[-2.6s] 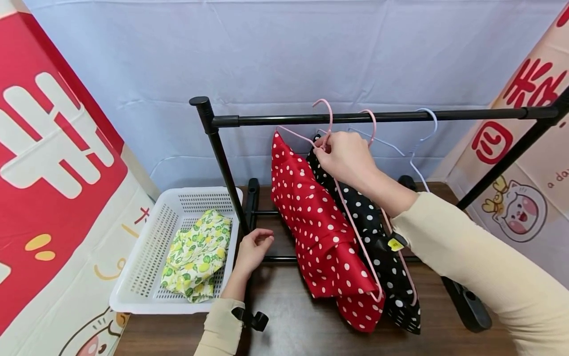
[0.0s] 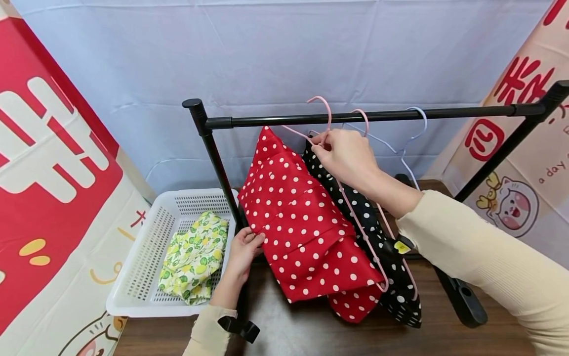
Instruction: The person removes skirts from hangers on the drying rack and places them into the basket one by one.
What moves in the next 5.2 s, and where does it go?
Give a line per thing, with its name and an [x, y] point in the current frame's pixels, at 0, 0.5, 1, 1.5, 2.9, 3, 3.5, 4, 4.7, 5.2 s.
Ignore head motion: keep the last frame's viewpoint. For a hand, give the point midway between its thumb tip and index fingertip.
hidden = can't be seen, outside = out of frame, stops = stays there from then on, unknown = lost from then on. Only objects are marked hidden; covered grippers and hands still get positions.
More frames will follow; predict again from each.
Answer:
red polka dot skirt: [304, 225] [299, 226] [290, 224] [285, 225] [266, 220] [267, 220] [266, 220] [265, 218] [264, 218] [256, 214]
left hand: [269, 231] [254, 225] [244, 216] [233, 210] [192, 201] [191, 201] [181, 198] [167, 195] [168, 194] [158, 193]
right hand: [320, 147] [322, 150] [322, 152] [323, 154] [325, 155] [329, 156] [333, 160] [329, 156] stops

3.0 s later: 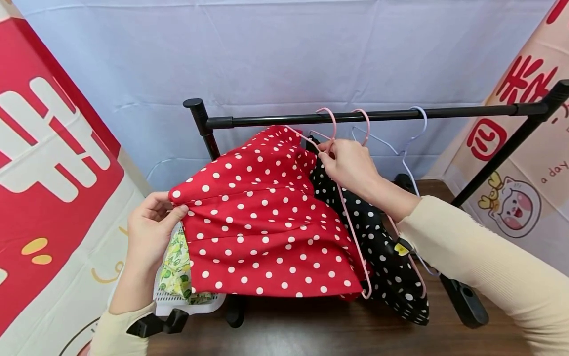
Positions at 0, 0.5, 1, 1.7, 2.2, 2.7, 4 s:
red polka dot skirt: [267, 220] [265, 220] [264, 218] [263, 218] [256, 213] [249, 210] [141, 209]
left hand: [189, 200] [180, 197] [166, 194] [168, 194] [157, 193] [138, 188] [44, 162]

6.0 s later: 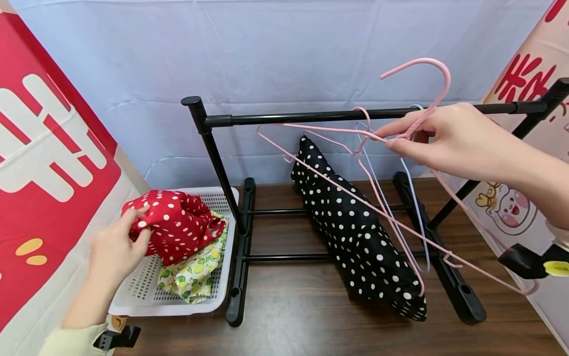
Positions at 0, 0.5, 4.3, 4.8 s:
red polka dot skirt: [176, 223] [183, 228] [186, 241] [184, 246]
pink wire hanger: [400, 178] [418, 187] hidden hidden
left hand: [152, 221] [178, 247] [226, 251] [228, 249]
right hand: [397, 153] [413, 155] unknown

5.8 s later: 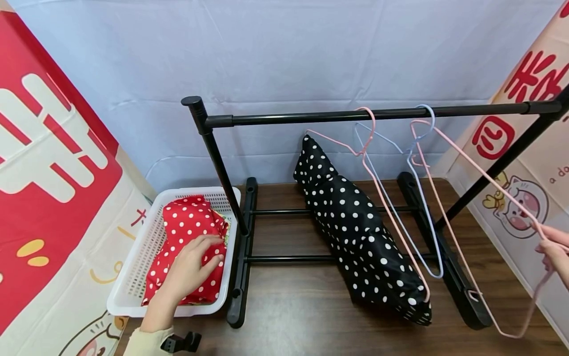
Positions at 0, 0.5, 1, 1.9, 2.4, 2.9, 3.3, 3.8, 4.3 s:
pink wire hanger: [491, 225] [487, 223] [483, 213] [468, 196] [460, 188] [450, 185] [448, 187] [442, 189] [439, 190]
left hand: [230, 252] [232, 246] [234, 238] [243, 232] [250, 233] [252, 232] [256, 232] stops
right hand: [543, 233] [528, 212] [509, 196] [474, 169] [463, 154] [452, 152] [451, 158] [443, 156] [439, 158]

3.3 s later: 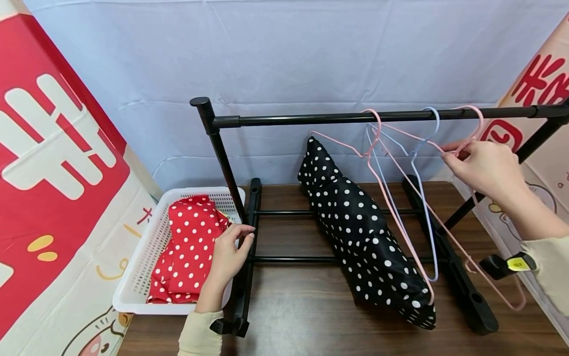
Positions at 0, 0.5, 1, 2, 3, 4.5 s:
left hand: [260, 232] [262, 233] [263, 234] [261, 225] [273, 214] [297, 229]
right hand: [456, 160] [449, 159] [445, 160] [463, 159] [390, 162] [367, 157]

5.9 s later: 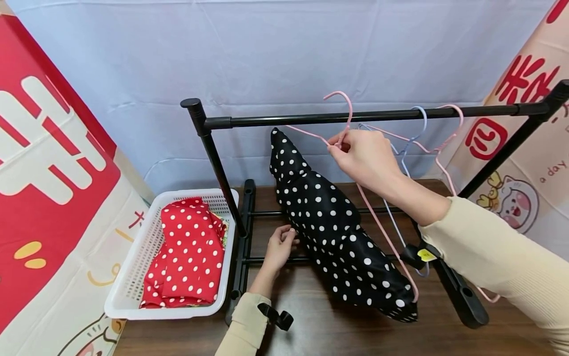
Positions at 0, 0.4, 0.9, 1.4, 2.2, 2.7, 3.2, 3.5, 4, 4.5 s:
black polka dot skirt: [336, 231] [333, 228] [330, 231] [322, 228] [313, 227] [308, 227] stops
pink wire hanger: [353, 186] [350, 184] [353, 186] [357, 186] [359, 190] [359, 191] [362, 191] stops
left hand: [299, 227] [308, 232] [303, 234] [290, 229] [278, 225] [273, 220] [268, 215] [266, 216] [260, 214] [251, 216]
right hand: [337, 148] [333, 145] [336, 145] [340, 145] [342, 147] [343, 149] [348, 146] stops

